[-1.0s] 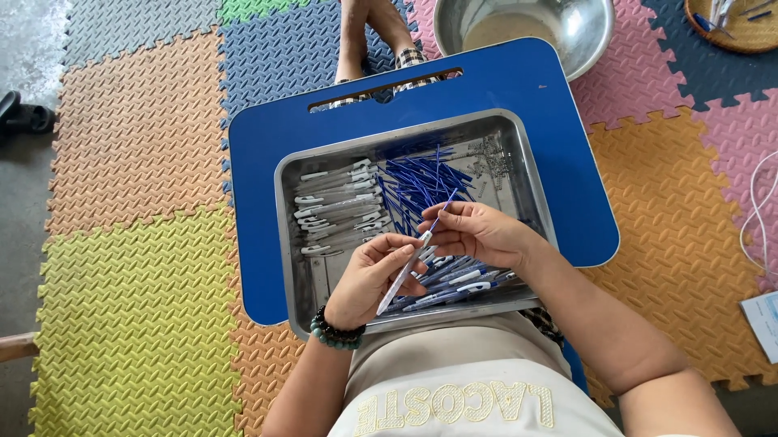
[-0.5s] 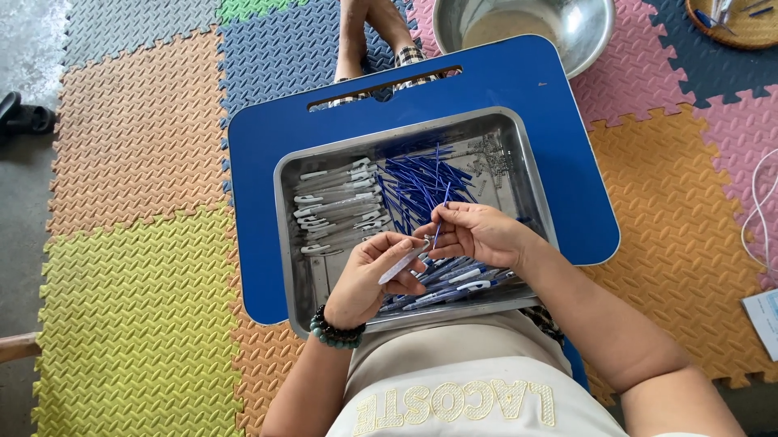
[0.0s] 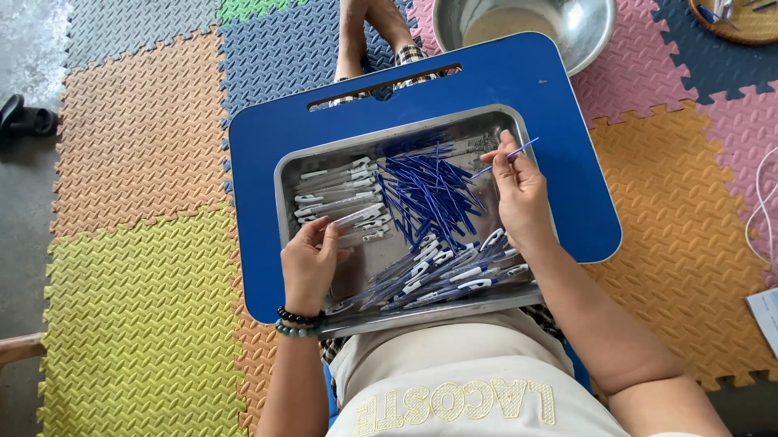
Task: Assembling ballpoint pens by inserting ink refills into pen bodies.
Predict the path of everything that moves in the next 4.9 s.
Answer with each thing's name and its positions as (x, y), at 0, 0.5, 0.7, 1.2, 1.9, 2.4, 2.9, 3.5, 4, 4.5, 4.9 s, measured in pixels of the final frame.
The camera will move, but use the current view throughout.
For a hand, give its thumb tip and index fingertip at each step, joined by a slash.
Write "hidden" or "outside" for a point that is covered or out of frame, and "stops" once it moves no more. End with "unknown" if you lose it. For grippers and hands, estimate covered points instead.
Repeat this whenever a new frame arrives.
blue ink refill: (503, 159) (497, 165) (498, 166) (457, 231) (452, 245) (466, 212) (478, 196) hidden hidden hidden hidden
clear pen barrel with white clip: hidden (398, 264) (403, 261) (411, 248) (416, 249) (421, 261) (422, 272) (407, 277) (407, 275) (399, 280) (381, 269)
blue ink refill: hidden hidden hidden hidden hidden hidden hidden hidden (412, 264) (440, 212) (452, 196)
left hand: (333, 227)/(327, 219) (410, 265)/(406, 252) (407, 267)/(408, 255) (420, 250)/(407, 221) (424, 250)/(407, 219) (428, 259)/(420, 230) (426, 283)/(426, 252) (410, 266)/(414, 237) (410, 250)/(422, 236) (404, 251)/(418, 241) (383, 240)/(397, 230)
right hand: (498, 155)/(483, 158) (503, 159)/(479, 172) (471, 176)/(475, 172) (424, 242)/(430, 233) (421, 238)/(425, 240) (434, 212)/(434, 204) (447, 194)/(440, 202) (433, 205)/(430, 187) (436, 218)/(428, 224) (449, 203)/(439, 208) (454, 193)/(447, 196)

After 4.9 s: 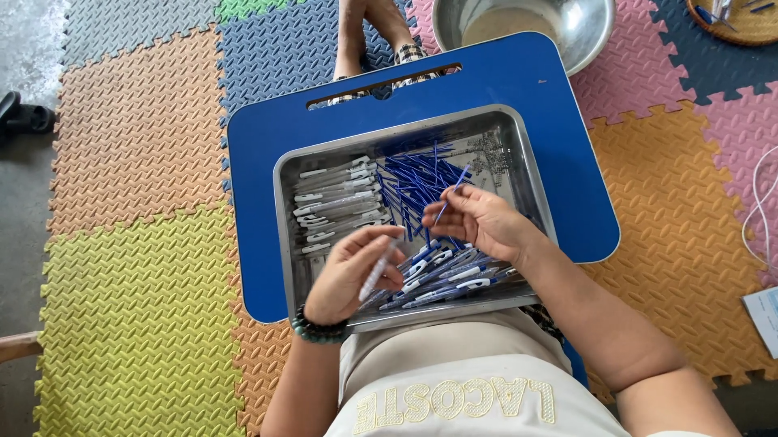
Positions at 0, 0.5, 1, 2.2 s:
clear pen barrel with white clip: (381, 267) (345, 220) stops
blue ink refill: (452, 194) (504, 156) (482, 166) (458, 230)
clear pen with white clip: hidden hidden (402, 271) (419, 249)
left hand: (383, 238)/(397, 228) (325, 226)/(315, 213) (416, 276)/(412, 267) (418, 244)/(410, 208)
right hand: (454, 191)/(447, 194) (492, 160)/(495, 147) (481, 167)/(472, 173) (427, 238)/(435, 233)

